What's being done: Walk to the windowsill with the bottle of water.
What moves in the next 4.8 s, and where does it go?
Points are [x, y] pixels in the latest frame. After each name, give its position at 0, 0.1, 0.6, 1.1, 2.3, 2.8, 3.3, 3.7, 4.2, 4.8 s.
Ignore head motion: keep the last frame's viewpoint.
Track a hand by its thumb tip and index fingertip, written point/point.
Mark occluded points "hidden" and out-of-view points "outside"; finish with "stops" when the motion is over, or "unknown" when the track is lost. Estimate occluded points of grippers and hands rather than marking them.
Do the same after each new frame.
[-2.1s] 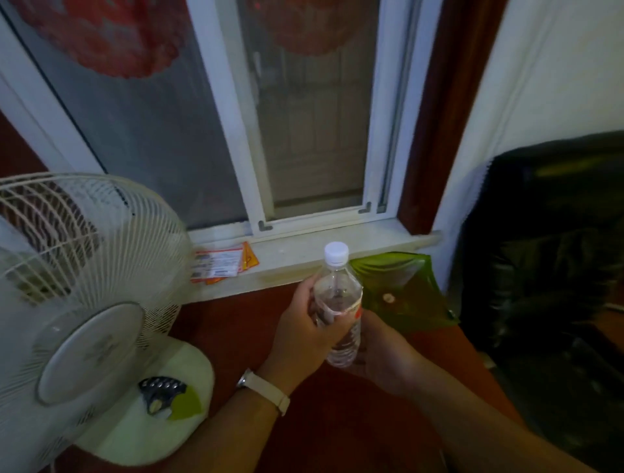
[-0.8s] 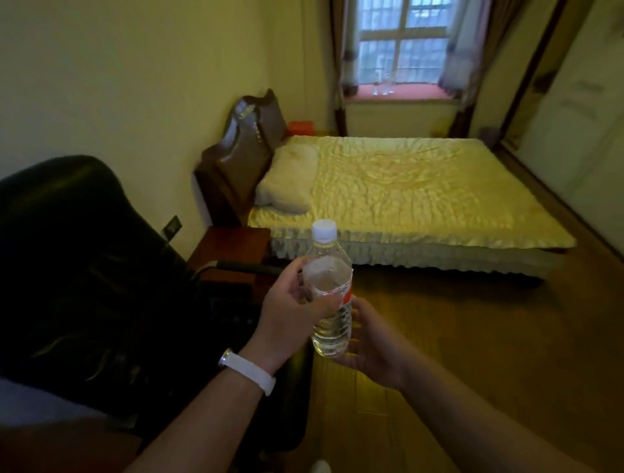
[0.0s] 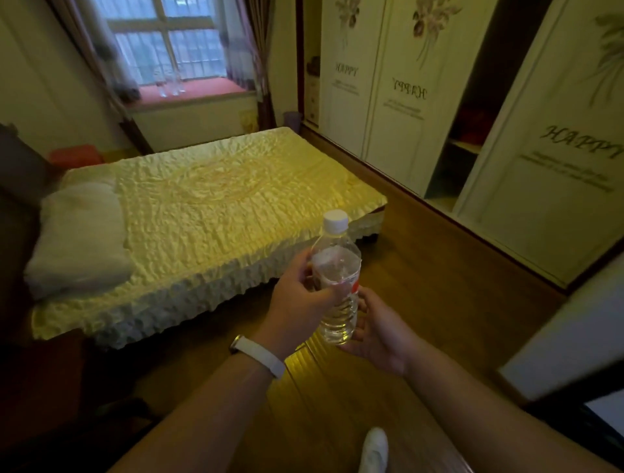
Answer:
clear water bottle with white cap: [336, 279] [354, 261] [418, 177] [414, 146] [463, 99] [456, 95] [442, 78] [422, 77] [406, 65] [378, 67]
left hand: [348, 285]/[334, 253] [366, 262]/[355, 235] [430, 176]/[427, 151] [422, 141]/[419, 125] [468, 95]/[467, 82] [460, 90]/[458, 80] [446, 72]/[443, 65] [427, 72]/[423, 65] [412, 62]/[407, 55] [383, 61]/[377, 57]
right hand: [351, 289]/[333, 305] [366, 270]/[349, 284] [423, 187]/[406, 200] [421, 155]/[408, 167] [467, 108]/[458, 114] [461, 101]/[451, 108] [446, 83]/[440, 90] [426, 82]/[421, 88] [409, 70]/[404, 76] [381, 71]/[377, 77]

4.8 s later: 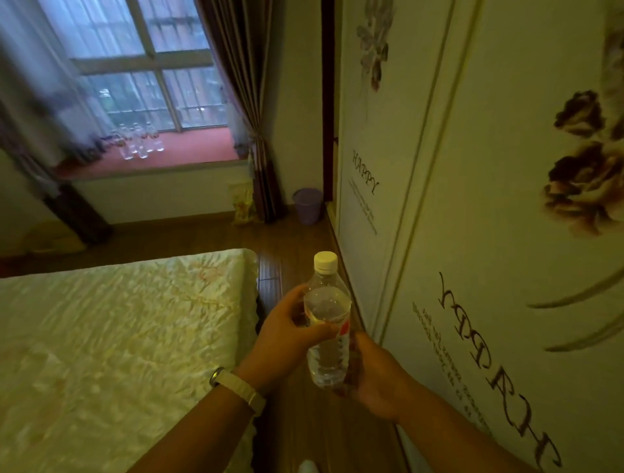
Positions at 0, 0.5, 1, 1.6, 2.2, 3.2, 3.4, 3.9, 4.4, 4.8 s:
clear water bottle with white cap: [328, 320] [280, 224] [257, 185] [249, 143] [224, 128] [202, 105] [197, 101] [159, 109] [115, 107] [105, 114]
left hand: [337, 330]/[324, 289] [282, 222]/[274, 196] [262, 182]/[254, 165] [252, 138]/[244, 125] [225, 124]/[218, 114] [206, 100]/[196, 95] [201, 95]/[190, 90] [164, 99]/[152, 99] [118, 100]/[107, 95] [108, 107]/[100, 107]
right hand: [350, 330]/[329, 343] [298, 234]/[286, 244] [272, 194]/[262, 202] [260, 150]/[253, 158] [233, 132]/[230, 141] [209, 109]/[207, 117] [204, 106]/[202, 113] [166, 113]/[166, 123] [122, 111]/[124, 121] [111, 115]/[113, 126]

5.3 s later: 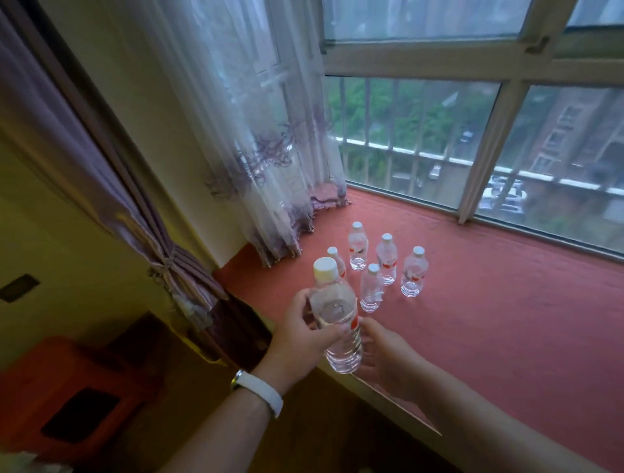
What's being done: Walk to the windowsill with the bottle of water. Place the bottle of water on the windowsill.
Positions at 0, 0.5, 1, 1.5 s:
clear water bottle with white cap: [335, 316] [395, 282] [408, 285] [408, 301]
left hand: [348, 330]/[330, 296] [401, 292]/[394, 267] [416, 294]/[406, 274] [419, 305]/[407, 283]
right hand: [349, 321]/[340, 332] [407, 291]/[398, 296] [417, 297]/[410, 295] [414, 305]/[408, 308]

